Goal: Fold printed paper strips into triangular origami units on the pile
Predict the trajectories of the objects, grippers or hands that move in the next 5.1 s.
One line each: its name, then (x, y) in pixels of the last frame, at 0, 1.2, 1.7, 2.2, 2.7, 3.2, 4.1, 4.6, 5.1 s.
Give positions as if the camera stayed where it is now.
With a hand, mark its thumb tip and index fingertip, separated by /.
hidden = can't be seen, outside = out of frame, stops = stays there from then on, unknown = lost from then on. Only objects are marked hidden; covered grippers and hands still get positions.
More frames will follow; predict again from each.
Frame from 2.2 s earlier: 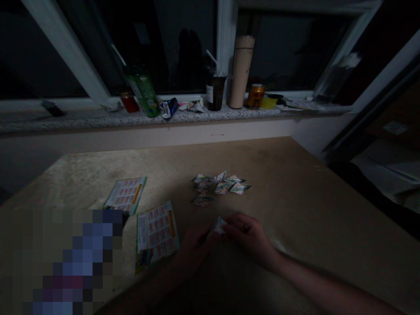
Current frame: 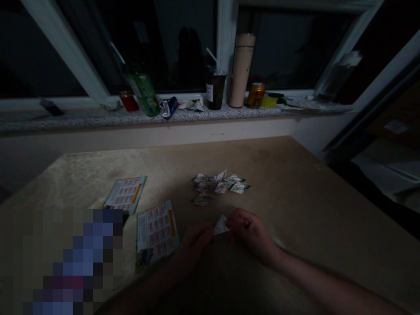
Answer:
folded printed paper origami piece: (221, 226) (215, 229) (214, 228) (216, 229) (224, 229) (225, 231) (226, 239) (221, 225) (224, 227)
left hand: (214, 230)/(215, 244) (218, 232)/(211, 250) (218, 232)/(213, 247) (220, 234)/(216, 250) (219, 230)/(215, 253) (219, 230)/(213, 252) (221, 235)/(216, 254) (216, 226)/(211, 246) (216, 227)/(219, 227)
right hand: (227, 223)/(228, 227) (221, 230)/(230, 245) (225, 230)/(230, 242) (222, 232)/(223, 245) (221, 234)/(224, 249) (222, 230)/(227, 243) (223, 228)/(221, 238) (227, 224)/(236, 241) (224, 227)/(224, 240)

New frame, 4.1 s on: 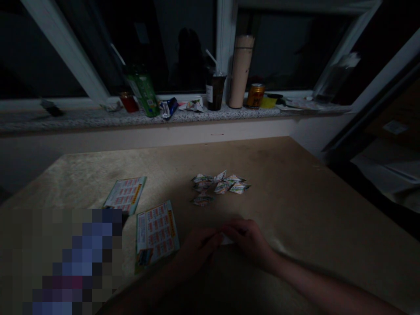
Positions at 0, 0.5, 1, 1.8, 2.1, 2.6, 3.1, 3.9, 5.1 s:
folded printed paper origami piece: (226, 239) (220, 225) (223, 227) (219, 226) (219, 228) (220, 226) (220, 225) (215, 226) (216, 231)
left hand: (221, 235)/(216, 254) (216, 226)/(210, 246) (215, 227)/(219, 227) (222, 241)/(221, 220) (222, 244)/(221, 223) (224, 240)/(221, 222) (222, 236)/(223, 219) (212, 227)/(220, 235) (226, 243)/(225, 254)
right hand: (222, 228)/(221, 238) (226, 224)/(236, 240) (223, 227)/(224, 240) (224, 235)/(220, 224) (222, 238)/(219, 224) (222, 236)/(219, 223) (227, 234)/(221, 221) (226, 236)/(216, 228) (219, 233)/(221, 246)

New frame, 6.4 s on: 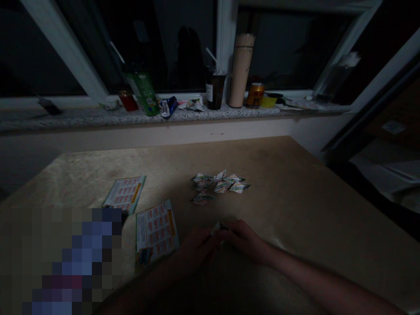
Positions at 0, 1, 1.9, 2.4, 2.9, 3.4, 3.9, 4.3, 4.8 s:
folded printed paper origami piece: (217, 229) (222, 226) (218, 231) (218, 239) (217, 225) (223, 225) (224, 226) (222, 224) (221, 231)
left hand: (223, 236)/(216, 256) (218, 227)/(220, 235) (226, 240)/(222, 256) (227, 247)/(220, 261) (220, 231)/(221, 246) (218, 227)/(216, 246) (220, 229)/(218, 245) (219, 227)/(215, 244) (221, 229)/(217, 247)
right hand: (219, 233)/(222, 248) (219, 237)/(230, 250) (223, 227)/(223, 243) (219, 234)/(224, 250) (221, 228)/(220, 244) (220, 234)/(218, 253) (219, 234)/(228, 251) (219, 235)/(221, 252) (223, 228)/(223, 242)

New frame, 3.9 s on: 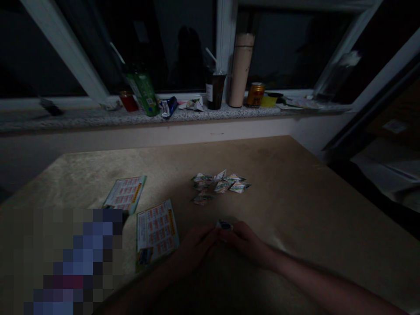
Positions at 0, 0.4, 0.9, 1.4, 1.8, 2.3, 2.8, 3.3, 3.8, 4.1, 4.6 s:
folded printed paper origami piece: (224, 226) (222, 224) (221, 231) (220, 236) (224, 244) (219, 244) (219, 243) (220, 245) (221, 245) (222, 243) (223, 234)
left hand: (220, 229)/(218, 245) (219, 227)/(215, 244) (221, 229)/(218, 247) (228, 245)/(220, 261) (222, 234)/(222, 250) (217, 229)/(217, 238) (215, 228)/(216, 237) (215, 231)/(216, 240) (217, 229)/(221, 228) (216, 230)/(221, 229) (217, 232)/(220, 225)
right hand: (219, 234)/(228, 251) (219, 235)/(221, 252) (223, 228)/(223, 242) (221, 230)/(226, 243) (220, 229)/(224, 243) (218, 235)/(221, 247) (219, 234)/(225, 246) (220, 234)/(228, 247) (221, 233)/(226, 246) (222, 231)/(225, 245) (225, 225)/(229, 239)

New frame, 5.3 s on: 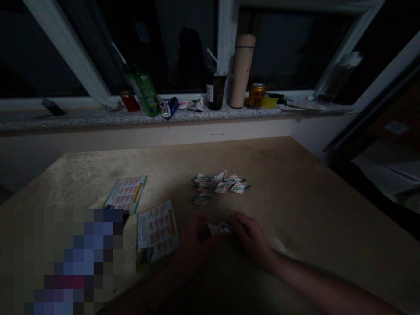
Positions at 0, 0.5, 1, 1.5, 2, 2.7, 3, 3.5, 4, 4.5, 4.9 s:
folded printed paper origami piece: (220, 228) (215, 221) (217, 222) (216, 225) (218, 230) (220, 232) (221, 231) (223, 234) (224, 237) (226, 236) (227, 234)
left hand: (221, 232)/(209, 222) (214, 223)/(201, 215) (216, 226)/(207, 213) (217, 226)/(215, 227) (217, 226)/(217, 241) (217, 230)/(218, 244) (211, 223)/(212, 244) (225, 239)/(220, 257) (221, 231)/(221, 254) stops
right hand: (230, 220)/(235, 234) (230, 218)/(234, 232) (220, 229)/(218, 226) (221, 229)/(220, 230) (220, 229)/(222, 239) (220, 237)/(222, 246) (221, 231)/(221, 243) (222, 233)/(227, 247) (223, 229)/(226, 245) (227, 221)/(232, 241) (233, 216)/(236, 238)

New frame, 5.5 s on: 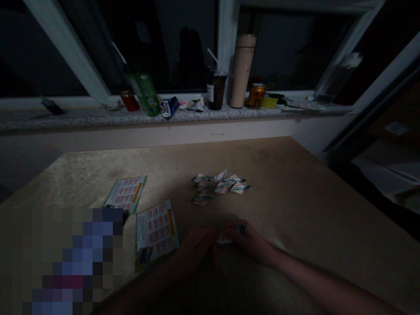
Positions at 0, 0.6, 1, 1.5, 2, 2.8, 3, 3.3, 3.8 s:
folded printed paper origami piece: (226, 236) (221, 236) (224, 231) (221, 226) (220, 225) (217, 225) stops
left hand: (218, 229)/(217, 260) (224, 238)/(221, 261) (216, 229)/(220, 259) (208, 220)/(214, 253) (207, 218)/(218, 246) (202, 216)/(212, 217) (204, 218)/(212, 218) (202, 214)/(213, 215) (201, 212)/(216, 213)
right hand: (225, 226)/(228, 242) (222, 231)/(225, 248) (222, 231)/(226, 250) (228, 224)/(238, 243) (233, 215)/(231, 230) (231, 218)/(220, 220) (229, 221)/(222, 219) (229, 220)/(223, 219) (231, 214)/(230, 222)

